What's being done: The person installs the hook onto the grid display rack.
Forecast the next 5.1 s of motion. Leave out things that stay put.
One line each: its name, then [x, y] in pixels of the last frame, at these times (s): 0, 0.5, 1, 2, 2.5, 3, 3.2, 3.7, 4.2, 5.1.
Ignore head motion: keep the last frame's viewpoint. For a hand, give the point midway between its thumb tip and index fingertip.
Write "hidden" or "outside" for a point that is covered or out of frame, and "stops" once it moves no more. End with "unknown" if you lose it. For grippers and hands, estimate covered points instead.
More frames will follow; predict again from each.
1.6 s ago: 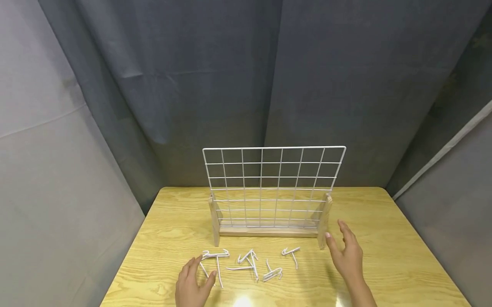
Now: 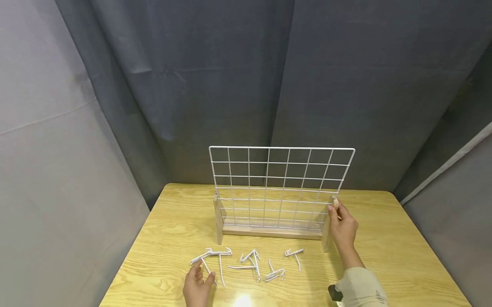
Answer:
long white hook: [204, 263] [204, 263] [204, 263] [204, 265] [210, 258] [223, 251] [229, 250] [235, 236] [231, 220] [238, 202]
left hand: [216, 264] [215, 263] [215, 266] [215, 268] [220, 261] [234, 254] [239, 252] [245, 239] [242, 223] [248, 205]

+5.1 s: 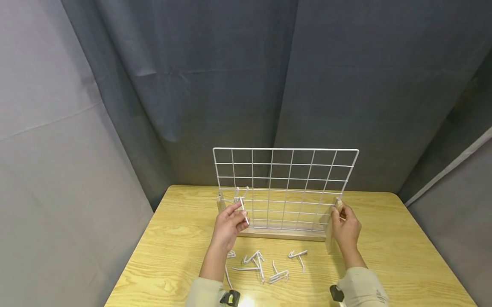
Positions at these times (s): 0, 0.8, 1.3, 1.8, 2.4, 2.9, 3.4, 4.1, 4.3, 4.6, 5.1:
left hand: [252, 206] [251, 205] [249, 206] [245, 221] [244, 238] [240, 251] [235, 257] [235, 262] stops

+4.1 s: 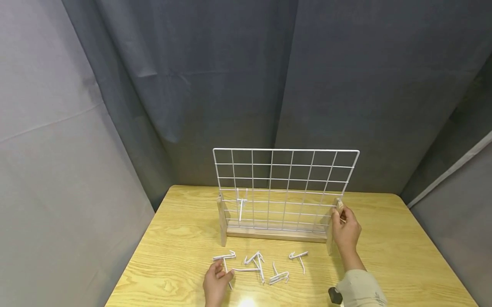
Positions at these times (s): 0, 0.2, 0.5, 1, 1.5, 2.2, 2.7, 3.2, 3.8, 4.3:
long white hook: [224, 262] [224, 262] [225, 261] [224, 262] [227, 261] [236, 258] [247, 253] [257, 243] [262, 229] [265, 215]
left hand: [235, 263] [235, 264] [235, 265] [233, 265] [234, 266] [245, 261] [256, 255] [266, 246] [271, 229] [273, 215]

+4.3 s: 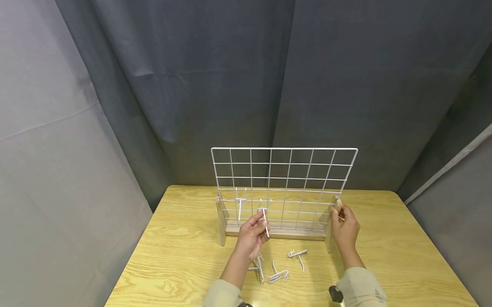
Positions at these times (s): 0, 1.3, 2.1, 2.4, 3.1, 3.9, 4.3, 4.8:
long white hook: [264, 214] [262, 203] stops
left hand: [272, 215] [270, 203] [267, 208] [266, 214] [261, 227] [254, 243] [255, 255] [255, 265]

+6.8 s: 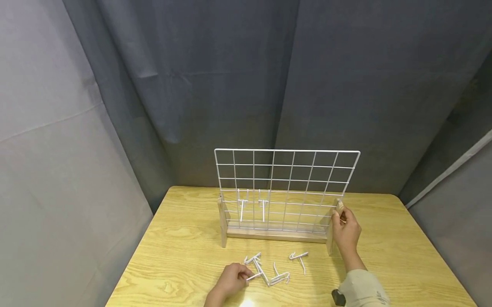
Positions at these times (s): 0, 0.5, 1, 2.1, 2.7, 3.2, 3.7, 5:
long white hook: [260, 275] [260, 268] [264, 263] [277, 243] [282, 233] [279, 223] [278, 214] [280, 206]
left hand: [256, 276] [259, 273] [265, 269] [282, 251] [289, 240] [287, 228] [288, 216] [289, 208]

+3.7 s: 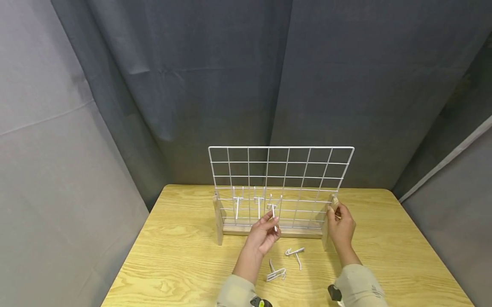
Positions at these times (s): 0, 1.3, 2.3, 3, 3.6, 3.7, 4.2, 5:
left hand: [283, 213] [284, 205] [283, 224] [270, 240] [259, 248] [259, 251] [261, 262] [258, 263]

